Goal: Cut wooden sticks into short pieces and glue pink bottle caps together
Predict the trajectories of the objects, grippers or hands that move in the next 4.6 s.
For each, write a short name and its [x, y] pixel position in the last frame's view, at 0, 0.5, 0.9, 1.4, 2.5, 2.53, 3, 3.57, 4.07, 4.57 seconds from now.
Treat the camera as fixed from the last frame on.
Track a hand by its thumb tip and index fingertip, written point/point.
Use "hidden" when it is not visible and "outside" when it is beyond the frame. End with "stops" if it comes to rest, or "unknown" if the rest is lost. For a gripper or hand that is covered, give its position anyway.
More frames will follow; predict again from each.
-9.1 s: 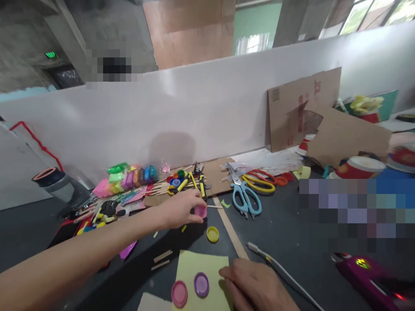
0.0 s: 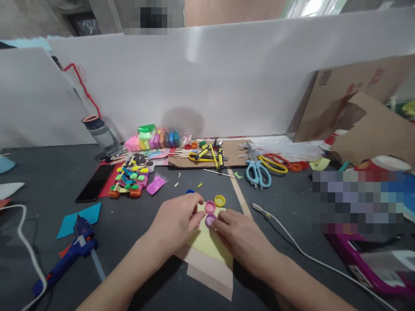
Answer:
pink bottle cap: [210, 207] [210, 207] [210, 207] [210, 207] [210, 207] [210, 207] [204, 204] [161, 186] stops
purple bottle cap: [210, 221] [223, 197] [220, 200] hidden hidden hidden [197, 142] stops
yellow bottle cap: [220, 200] [218, 202] [217, 202] [200, 144] hidden hidden hidden hidden hidden hidden
blue bottle cap: [183, 203] [182, 203] [182, 203] [182, 203] [180, 201] [180, 201] [182, 201] [166, 192] stops
yellow paper sheet: [211, 238] [211, 238] [211, 238] [211, 238] [211, 238] [211, 238] [211, 238] [208, 231] [188, 209] [166, 197]
beige cardboard piece: [206, 269] [206, 269] [206, 269] [206, 269] [206, 269] [206, 269] [206, 269] [206, 269] [197, 249] [186, 242]
left hand: [201, 209]/[201, 209] [183, 216]/[186, 219] [180, 215]/[185, 219] [183, 217]/[189, 221] [175, 211]/[180, 209] [174, 211]/[180, 209] [183, 225]/[186, 211] [177, 231]/[182, 215] [170, 234]/[172, 215] [167, 250]/[172, 225]
right hand: [217, 229]/[215, 231] [224, 198]/[226, 203] [221, 203]/[221, 205] [201, 146]/[204, 145] [208, 167]/[212, 167] [205, 169]/[209, 169] [223, 212]/[223, 209] [226, 215]/[229, 212] [207, 198]/[212, 201] [223, 260]/[212, 253]

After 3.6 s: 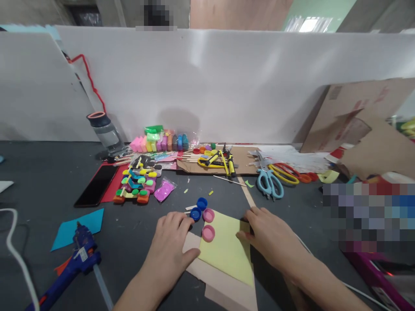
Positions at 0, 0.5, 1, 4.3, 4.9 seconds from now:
yellow paper sheet: [226, 246] [208, 223] [192, 211] stops
beige cardboard piece: [222, 283] [217, 268] [201, 258] [200, 248] [197, 240]
left hand: [190, 245]/[194, 227] [183, 249]/[183, 226] [180, 267]/[184, 238] outside [175, 239]/[174, 210]
right hand: [240, 227]/[243, 225] [219, 207]/[224, 211] [242, 280]/[229, 271] unknown

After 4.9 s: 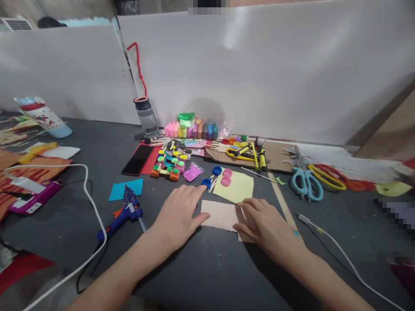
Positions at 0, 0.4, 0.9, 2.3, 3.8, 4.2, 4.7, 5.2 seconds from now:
blue bottle cap: [206, 183] [206, 183] [206, 183] [199, 190] hidden hidden hidden hidden
blue hot glue gun: [128, 213] [128, 213] [128, 213] [128, 213] [130, 208] [130, 208] [133, 206] [138, 204]
left hand: [206, 214]/[207, 190] [216, 228]/[218, 211] [213, 213]/[215, 205] [196, 178]/[202, 185] [104, 237]/[110, 227] [105, 237]/[113, 226] [106, 230]/[99, 238] [125, 217]/[119, 229]
right hand: [236, 223]/[239, 217] [235, 201]/[237, 203] [226, 180]/[227, 179] [200, 187]/[195, 178] [173, 218]/[174, 225] [173, 217]/[175, 225] [175, 217]/[176, 225] [178, 217]/[178, 225]

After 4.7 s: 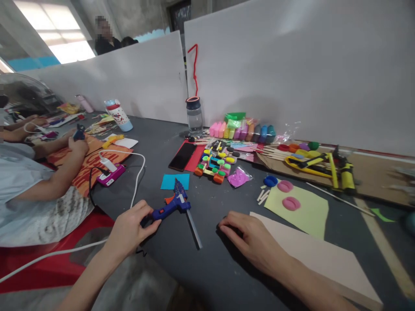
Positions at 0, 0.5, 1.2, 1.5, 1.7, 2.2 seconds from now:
blue bottle cap: hidden hidden hidden [222, 243] [230, 226] [227, 203]
blue hot glue gun: [178, 200] [185, 200] [252, 210] [290, 228] [312, 243] [342, 241]
blue paper square: [175, 181] [176, 181] [216, 184] [246, 195] [253, 207] [266, 197]
left hand: [157, 216]/[151, 221] [176, 210]/[169, 219] [255, 246]/[244, 239] [237, 211]/[246, 237] [246, 199]/[250, 223] [257, 199]/[242, 209]
right hand: [222, 224]/[221, 232] [226, 225]/[225, 234] [242, 225]/[226, 219] [282, 242]/[255, 236] [307, 259]/[273, 266] [345, 255]/[323, 285]

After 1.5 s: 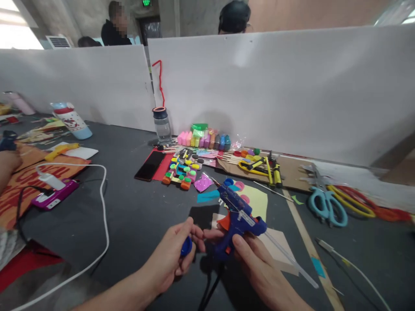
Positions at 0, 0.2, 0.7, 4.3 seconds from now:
blue bottle cap: [186, 247] [194, 228] [192, 206] hidden
blue hot glue gun: [238, 220] [253, 229] [268, 221] hidden
blue paper square: [208, 197] [214, 207] [224, 197] [164, 205]
left hand: [196, 214]/[205, 236] [204, 201]/[209, 222] [213, 199]/[202, 211] [156, 157]/[151, 155]
right hand: [230, 234]/[214, 233] [247, 244]/[226, 257] [269, 234]/[257, 262] unknown

